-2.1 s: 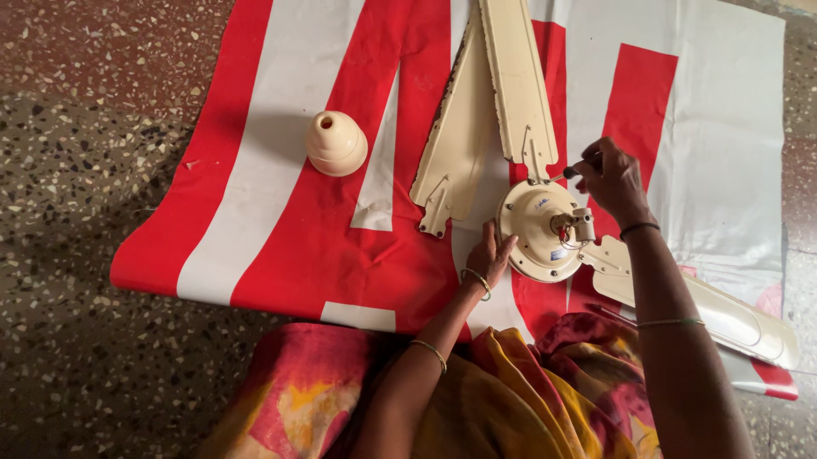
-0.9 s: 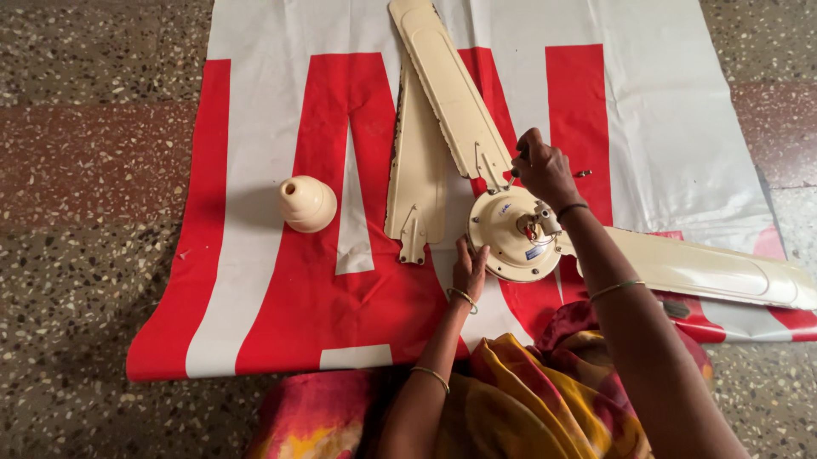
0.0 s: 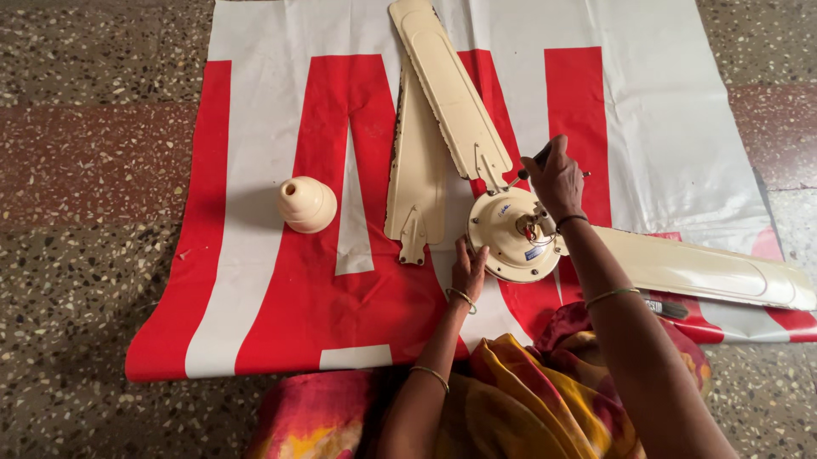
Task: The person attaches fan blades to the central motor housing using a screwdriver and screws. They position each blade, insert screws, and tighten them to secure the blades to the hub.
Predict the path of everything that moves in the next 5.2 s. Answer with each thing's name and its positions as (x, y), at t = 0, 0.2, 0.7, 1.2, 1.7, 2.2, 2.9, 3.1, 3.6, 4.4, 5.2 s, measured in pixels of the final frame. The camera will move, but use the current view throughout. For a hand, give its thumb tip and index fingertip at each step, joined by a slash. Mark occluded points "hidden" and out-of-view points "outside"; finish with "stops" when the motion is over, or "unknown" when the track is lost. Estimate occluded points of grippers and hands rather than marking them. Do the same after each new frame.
black-handled screwdriver: (531, 167) (533, 167) (509, 171) (501, 170) (504, 167) (510, 170) (509, 168) (503, 169) (516, 165) stops
right hand: (524, 160)/(552, 153) (533, 157)/(547, 150) (505, 165)/(518, 151) (501, 166)/(504, 148) (499, 160)/(519, 149) (505, 158)/(528, 158) (509, 164)/(524, 148) (502, 161)/(516, 146) (512, 156)/(530, 150) stops

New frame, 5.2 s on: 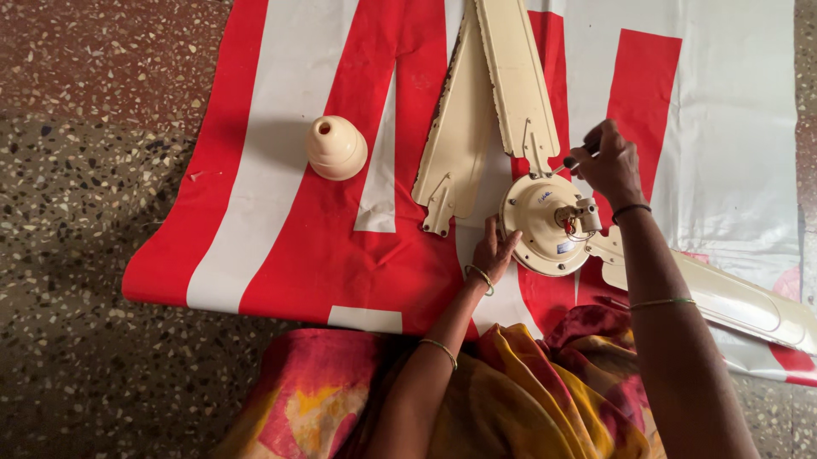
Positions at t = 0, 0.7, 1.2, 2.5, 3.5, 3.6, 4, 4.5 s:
black-handled screwdriver: (574, 159) (566, 156) (569, 157) (570, 162) (553, 157) (552, 159) (553, 157) (559, 156)
right hand: (575, 150)/(590, 143) (567, 148)/(579, 133) (571, 146)/(582, 133) (572, 154)/(588, 140) (556, 154)/(567, 140) (555, 156)/(566, 140) (557, 153)/(561, 139) (552, 144)/(580, 138)

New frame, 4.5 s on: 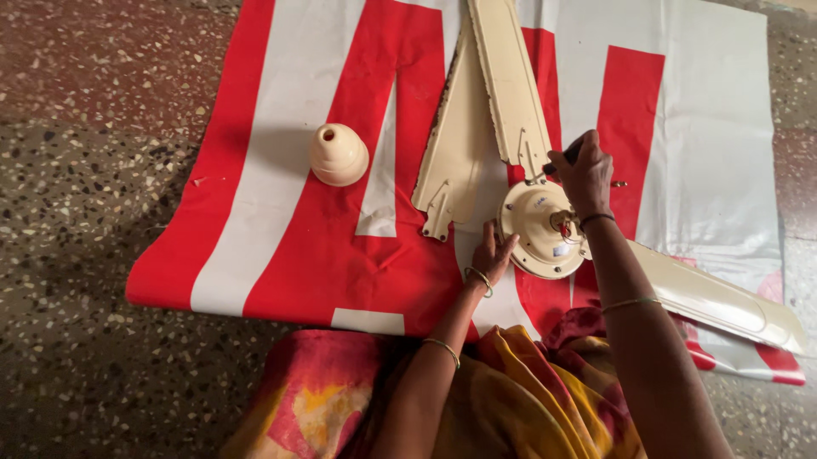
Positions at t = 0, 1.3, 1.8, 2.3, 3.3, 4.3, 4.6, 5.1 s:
black-handled screwdriver: (555, 164) (555, 175) (552, 173) (550, 180) (577, 171) stops
right hand: (549, 153)/(575, 148) (551, 170)/(570, 164) (553, 169)/(559, 166) (549, 167)/(560, 175) (576, 163)/(588, 168) (568, 164)/(586, 154) (573, 163)/(581, 163) (576, 168)/(583, 165)

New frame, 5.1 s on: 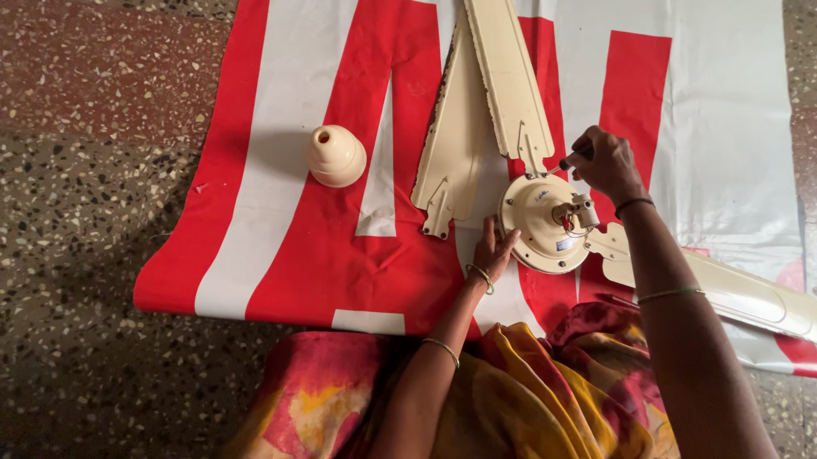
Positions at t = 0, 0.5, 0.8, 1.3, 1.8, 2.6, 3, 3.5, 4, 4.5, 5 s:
black-handled screwdriver: (569, 161) (571, 163) (566, 162) (560, 167) (560, 162) (550, 160) (551, 158) (579, 179) (667, 303) (632, 287) (582, 249)
cream fan motor with two blades: (546, 224) (546, 224) (546, 224) (546, 224) (546, 224) (546, 224) (546, 224) (546, 224) (546, 224) (541, 223) (528, 218)
left hand: (517, 229)/(503, 216) (515, 229)/(501, 216) (515, 229)/(500, 217) (517, 230)/(502, 218) (519, 226)/(503, 215) (517, 227)/(501, 214) (516, 224)/(502, 212) (525, 233)/(506, 220) (472, 226)/(468, 221) (512, 241)/(491, 226) (505, 235)/(489, 219)
right hand: (573, 155)/(581, 152) (572, 166)/(584, 148) (566, 165)/(574, 159) (560, 157)/(571, 162) (556, 159)/(566, 156) (549, 164)/(561, 147) (547, 152)/(555, 150) (577, 179)/(587, 174) (708, 288)/(692, 301) (643, 234)/(627, 235) (584, 215)/(578, 217)

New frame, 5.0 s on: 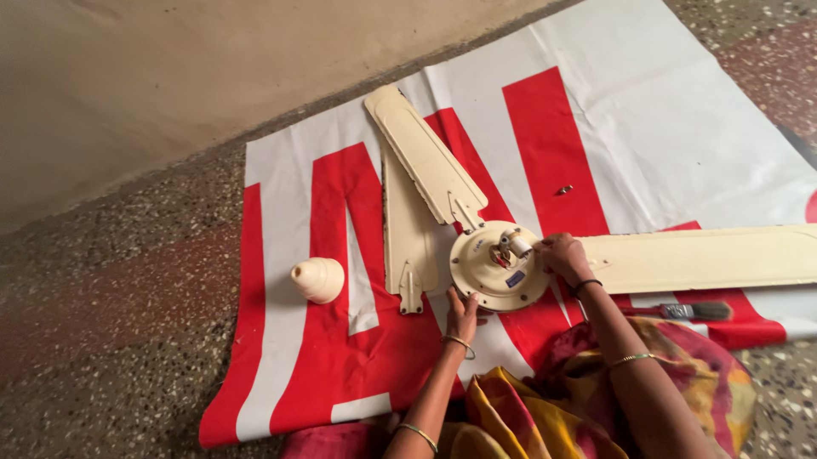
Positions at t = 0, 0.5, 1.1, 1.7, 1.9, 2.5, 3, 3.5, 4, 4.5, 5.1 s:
black-handled screwdriver: (554, 275) (572, 302) (606, 321) (563, 375) (557, 378) (549, 382) (536, 391) (534, 402) (526, 398) (505, 358) (531, 391)
cream fan blade with chipped edge: (406, 223) (406, 223) (406, 223) (401, 209) (408, 206) (413, 214) (411, 211) (423, 210) (384, 200) (369, 275) (368, 387)
left hand: (476, 294)/(462, 283) (475, 287)/(458, 272) (406, 296)/(389, 294) (413, 290)/(383, 285) (415, 289)/(385, 283) (425, 260)/(396, 268) (426, 280)/(390, 286) (423, 260)/(425, 256) (423, 261)/(418, 253) (474, 298)/(468, 294) (468, 314)/(433, 310)
right hand: (537, 245)/(537, 247) (545, 253)/(545, 257) (604, 261)/(598, 257) (542, 317)/(535, 317) (530, 322)/(524, 322) (522, 333)/(517, 333) (504, 343)/(500, 342) (498, 351)/(494, 349) (486, 336)/(482, 340) (511, 281)/(511, 301) (525, 327)/(516, 339)

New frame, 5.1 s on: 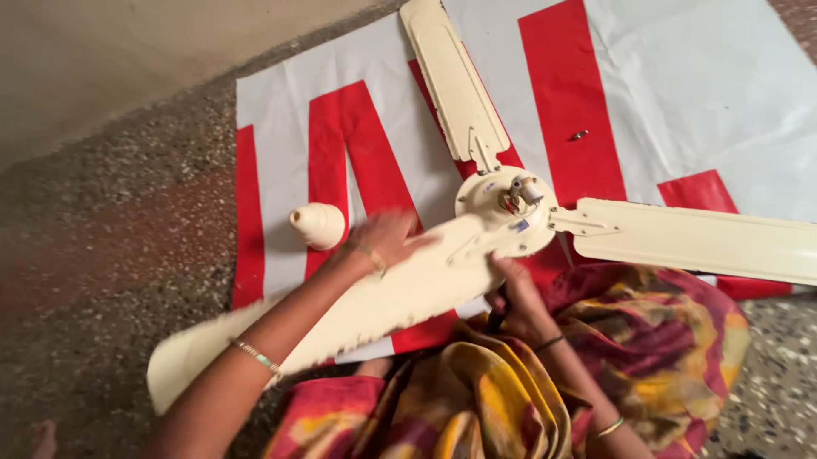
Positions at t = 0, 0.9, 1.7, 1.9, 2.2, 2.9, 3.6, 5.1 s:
black-handled screwdriver: (495, 312) (458, 288) (469, 293) (479, 286) (556, 226) (550, 185) (545, 151) (545, 151)
cream fan blade with chipped edge: (342, 306) (347, 298) (338, 296) (337, 296) (335, 297) (325, 298) (325, 299) (322, 308)
small metal screw: (583, 133) (583, 133) (583, 133) (583, 133) (583, 133) (583, 133) hidden (453, 231)
left hand: (440, 242)/(406, 237) (391, 250)/(373, 273) stops
right hand: (496, 254)/(486, 266) (443, 237)/(437, 254) (459, 244)/(452, 253) (467, 243)/(460, 248) (544, 175)/(539, 177) (565, 135)/(565, 130) (570, 126)/(568, 122) (457, 230)/(452, 223)

